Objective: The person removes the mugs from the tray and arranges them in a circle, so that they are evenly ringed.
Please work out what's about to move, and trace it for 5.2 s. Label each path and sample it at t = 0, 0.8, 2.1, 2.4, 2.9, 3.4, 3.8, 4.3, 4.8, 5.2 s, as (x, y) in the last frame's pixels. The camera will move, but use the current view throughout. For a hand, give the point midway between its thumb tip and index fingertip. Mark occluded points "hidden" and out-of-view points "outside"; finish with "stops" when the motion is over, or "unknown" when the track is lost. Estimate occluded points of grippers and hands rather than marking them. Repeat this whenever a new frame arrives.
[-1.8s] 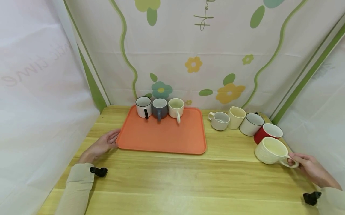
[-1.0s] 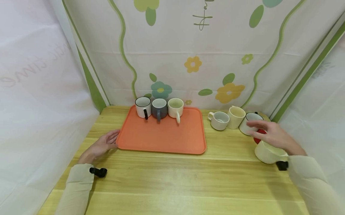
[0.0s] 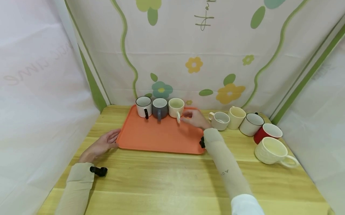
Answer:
cream mug with large ring handle: (176, 108) (176, 111) (229, 144) (245, 149) (252, 154) stops
right hand: (181, 117) (177, 117) (241, 152) (257, 164) (260, 170) (260, 170) (260, 170) (239, 148) (179, 128) (162, 118)

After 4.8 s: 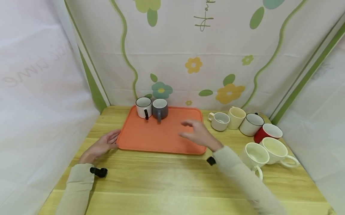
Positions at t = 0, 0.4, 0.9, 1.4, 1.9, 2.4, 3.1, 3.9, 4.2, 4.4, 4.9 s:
dark gray mug: (160, 109) (160, 109) (160, 108) (160, 118) (169, 127) (203, 128) (228, 143) (231, 147) stops
right hand: (179, 129) (162, 119) (155, 117) (158, 121) (170, 129) (200, 135) (223, 149) (227, 152) (227, 152) (228, 155) (204, 142)

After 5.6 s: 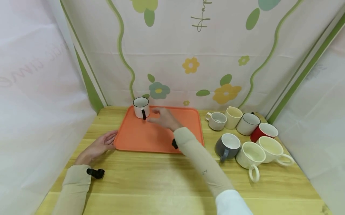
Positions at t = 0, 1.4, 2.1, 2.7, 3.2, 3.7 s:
white mug with black rim and handle: (142, 107) (152, 127) (200, 123) (215, 127) (215, 129) hidden
right hand: (148, 116) (147, 131) (190, 129) (203, 131) (203, 132) unknown

